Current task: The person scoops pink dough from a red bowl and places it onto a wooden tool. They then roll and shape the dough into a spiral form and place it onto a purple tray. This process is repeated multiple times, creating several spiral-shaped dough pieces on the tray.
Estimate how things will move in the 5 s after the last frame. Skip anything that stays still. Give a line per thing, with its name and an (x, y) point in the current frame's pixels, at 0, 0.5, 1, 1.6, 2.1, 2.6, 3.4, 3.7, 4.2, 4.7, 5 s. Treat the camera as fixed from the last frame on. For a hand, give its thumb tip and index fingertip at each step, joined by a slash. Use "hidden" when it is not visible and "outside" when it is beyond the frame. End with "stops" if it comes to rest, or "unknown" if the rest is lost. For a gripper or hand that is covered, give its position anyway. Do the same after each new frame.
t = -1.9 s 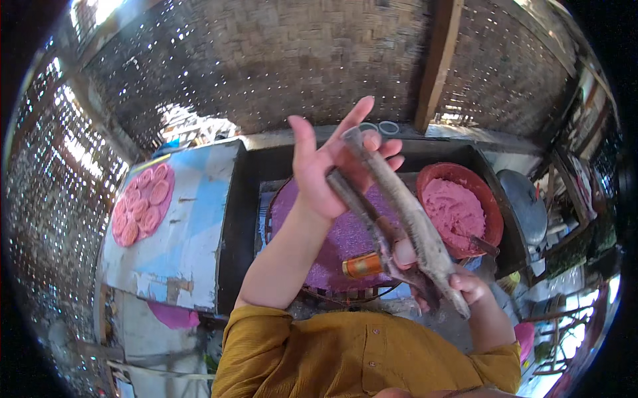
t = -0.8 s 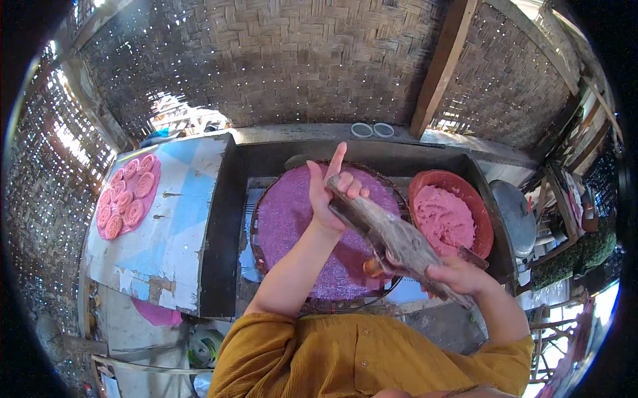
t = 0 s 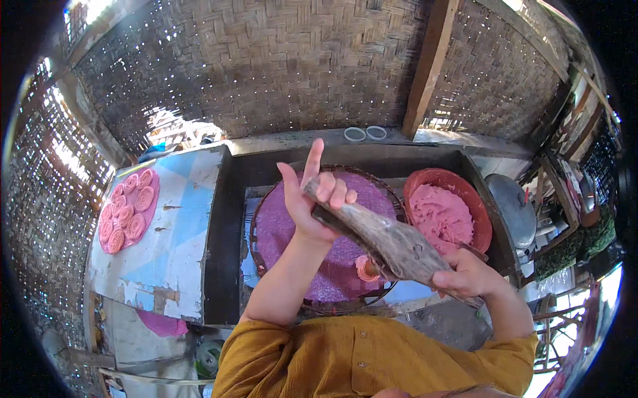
wooden press handle with white plunger: (397, 245) (402, 236) (405, 239) (391, 238) (417, 259) (428, 257) (453, 243) (455, 242) stops
wooden press handle with orange cylinder: (377, 259) (382, 249) (385, 252) (369, 255) (397, 273) (411, 268) (435, 253) (438, 252) stops
left hand: (277, 169)/(322, 139) (283, 156)/(325, 127) (279, 142)/(328, 110) (257, 128)/(314, 92) (311, 153)/(368, 132) (391, 243)/(392, 253) (389, 236)/(383, 253) (387, 242)/(374, 248) (375, 253)/(374, 254) (386, 257)/(379, 255) (378, 248)/(374, 245)
right hand: (434, 279)/(433, 285) (440, 273)/(441, 269) (441, 280)/(436, 265) (433, 283)/(418, 266) (450, 303)/(438, 295) (461, 309)/(444, 298) (475, 292)/(457, 287) stops

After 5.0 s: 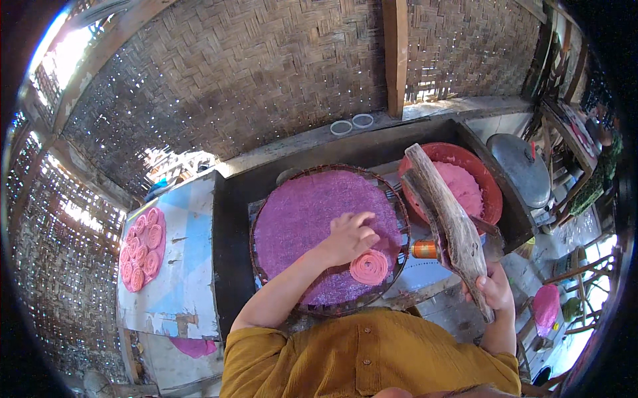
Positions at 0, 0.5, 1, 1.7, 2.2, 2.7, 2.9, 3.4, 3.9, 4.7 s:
wooden press handle with white plunger: (455, 227) (450, 225) (456, 226) (415, 229) (348, 235) (340, 246) (326, 250) (317, 265) (313, 259) (347, 254)
wooden press handle with orange cylinder: (438, 241) (433, 240) (438, 240) (401, 251) (339, 252) (332, 263) (317, 267) (305, 281) (299, 277) (337, 273)
left hand: (375, 243)/(373, 239) (360, 285)/(363, 247) (363, 282)/(367, 244) (304, 216)/(331, 193) (244, 194)/(275, 168) (236, 212)/(261, 187) (218, 213)/(242, 186) (193, 222)/(216, 197) (184, 213)/(202, 191) (320, 260)/(327, 261)
right hand: (483, 280)/(465, 276) (480, 278)/(460, 275) (482, 281)/(463, 274) (455, 262)/(425, 276) (379, 242)/(383, 264) (368, 255)/(382, 269) (365, 264)/(378, 274) (372, 280)/(384, 279) (376, 281)/(392, 266) (388, 281)/(390, 283)

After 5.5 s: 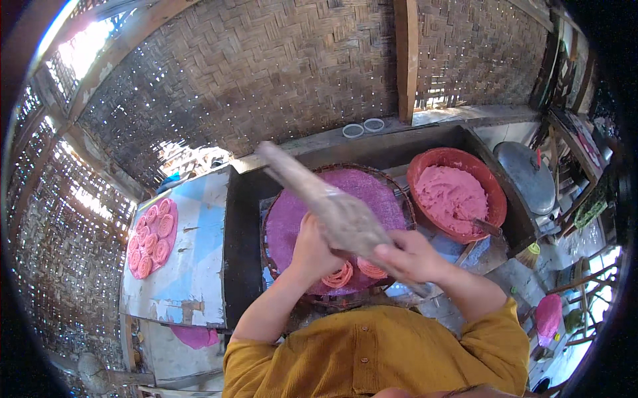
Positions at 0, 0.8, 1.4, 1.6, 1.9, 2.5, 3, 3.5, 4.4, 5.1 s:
wooden press handle with white plunger: (341, 215) (387, 241) (287, 230) (270, 233) (271, 236) (251, 276) (238, 279) (261, 290) (308, 278) (264, 274)
wooden press handle with orange cylinder: (324, 229) (339, 256) (206, 277) (197, 280) (198, 284) (185, 299) (188, 290) (196, 288) (296, 269) (273, 273)
wooden-handled dough spatula: (484, 226) (484, 226) (484, 226) (484, 226) (484, 226) (496, 220) (506, 215) (495, 199) (452, 203) (322, 282)
lump of pink dough: hidden hidden hidden hidden hidden hidden hidden hidden (387, 184) (255, 276)
left hand: (354, 237)/(342, 212) (325, 276)/(313, 262) (212, 260)/(217, 245) (203, 267)/(202, 254) (204, 270)/(205, 257) (187, 293)/(189, 278) (187, 290)/(188, 265) (250, 312)/(187, 296) (315, 279)/(290, 254) (280, 262)/(262, 246)
right hand: (379, 247)/(377, 248) (375, 250)/(369, 180) (337, 272)/(334, 230) (340, 290)/(330, 261) (342, 283)/(331, 272) (451, 218)/(456, 212) (487, 213)/(487, 213) (479, 203)/(479, 205) (450, 203)/(425, 217) (309, 267)/(305, 265)

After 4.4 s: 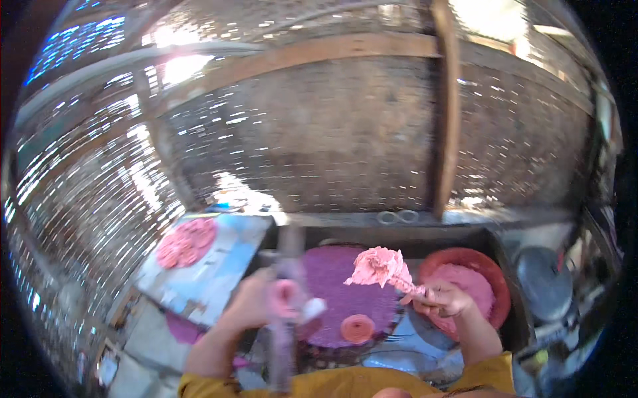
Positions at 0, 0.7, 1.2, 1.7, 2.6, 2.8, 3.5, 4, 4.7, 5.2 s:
wooden press handle with white plunger: (289, 313) (262, 302) (254, 307) (256, 306) (251, 310) (258, 314) (275, 278) (295, 301) (296, 310) (299, 309)
wooden press handle with orange cylinder: (283, 303) (268, 304) (266, 294) (259, 290) (269, 293) (272, 294) (271, 268) (274, 265) (280, 277) (250, 270)
wooden-handled dough spatula: (417, 291) (286, 299) (296, 276) (308, 276) (308, 285) (293, 287) (298, 280) (313, 293) (324, 269) hidden
lump of pink dough: (379, 267) (251, 291) (253, 283) (248, 276) (268, 286) (265, 288) (270, 261) (283, 287) (305, 251) hidden
left hand: (294, 315)/(284, 293) (277, 298)/(269, 282) (274, 290)/(270, 273) (270, 289)/(274, 273) (268, 290)/(265, 275) (273, 292)/(270, 280) (276, 269)/(274, 248) (285, 270)/(287, 258) (291, 280)/(288, 255) (267, 275)/(269, 259)
right hand: (426, 294)/(406, 302) (288, 299)/(284, 295) (319, 279)/(312, 277) (333, 282)/(327, 268) (316, 288)/(336, 281) (292, 293)/(304, 283) (320, 284)/(323, 273) (323, 297)/(329, 284) (338, 280)/(345, 268) (438, 290)/(446, 279)

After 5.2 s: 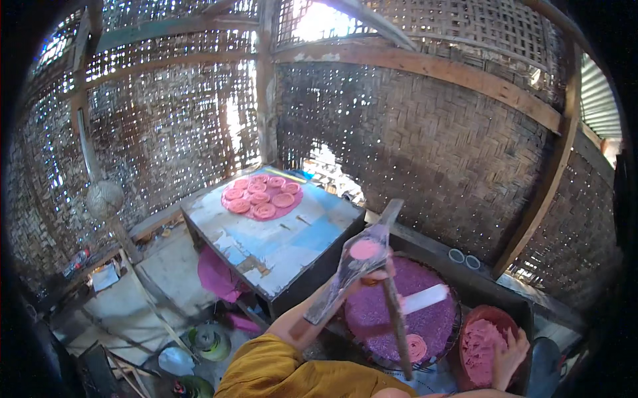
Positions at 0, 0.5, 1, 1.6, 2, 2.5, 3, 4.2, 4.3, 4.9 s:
wooden press handle with white plunger: (395, 313) (461, 316) (429, 294) (425, 303) (470, 302) (431, 299) (424, 297) (423, 297) (424, 293) (425, 309)
wooden press handle with orange cylinder: (361, 259) (380, 302) (390, 300) (396, 303) (409, 329) (403, 313) (400, 306) (400, 304) (402, 298) (404, 311)
left hand: (380, 271)/(383, 255) (386, 322)/(407, 277) (387, 328)/(407, 294) (404, 328)/(409, 304) (396, 296)/(450, 201) (388, 243)/(403, 238) (366, 243)/(383, 238) (351, 241)/(373, 235) (351, 236)/(372, 231) (355, 246)/(378, 244)
right hand: (495, 334)/(501, 328) (471, 336)/(439, 312) (409, 353)/(437, 308) (424, 360)/(417, 327) (450, 346)/(421, 341) (452, 329)/(422, 333) (452, 332)/(428, 332) (455, 359)/(440, 344) (456, 352)/(445, 335) (452, 372)/(440, 355)

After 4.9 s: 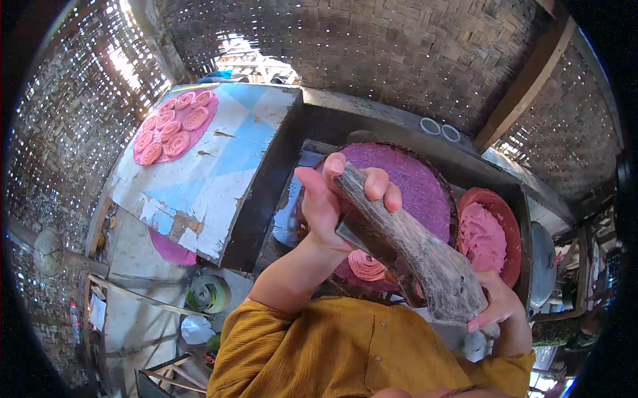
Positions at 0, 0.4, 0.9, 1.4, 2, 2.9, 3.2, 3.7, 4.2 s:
wooden press handle with white plunger: (431, 261) (429, 252) (429, 237) (448, 234) (460, 235) (397, 198) (367, 188) (356, 189) (360, 205)
wooden press handle with orange cylinder: (399, 267) (402, 257) (403, 235) (422, 228) (431, 227) (364, 226) (348, 210) (338, 214) (338, 223)
left hand: (291, 172)/(330, 168) (395, 223)/(403, 225) (378, 237)/(380, 233) (374, 262)/(381, 246) (360, 275)/(369, 257) (269, 116)/(322, 89) (258, 131)/(296, 105) (233, 139)/(275, 104) (224, 144)/(268, 102)
right hand: (468, 332)/(450, 296) (462, 321)/(445, 280) (453, 306)/(443, 261) (469, 306)/(453, 264) (475, 311)/(458, 268) (432, 235)/(404, 236) (398, 209)/(385, 225) (395, 224)/(391, 229) (405, 243)/(401, 238)

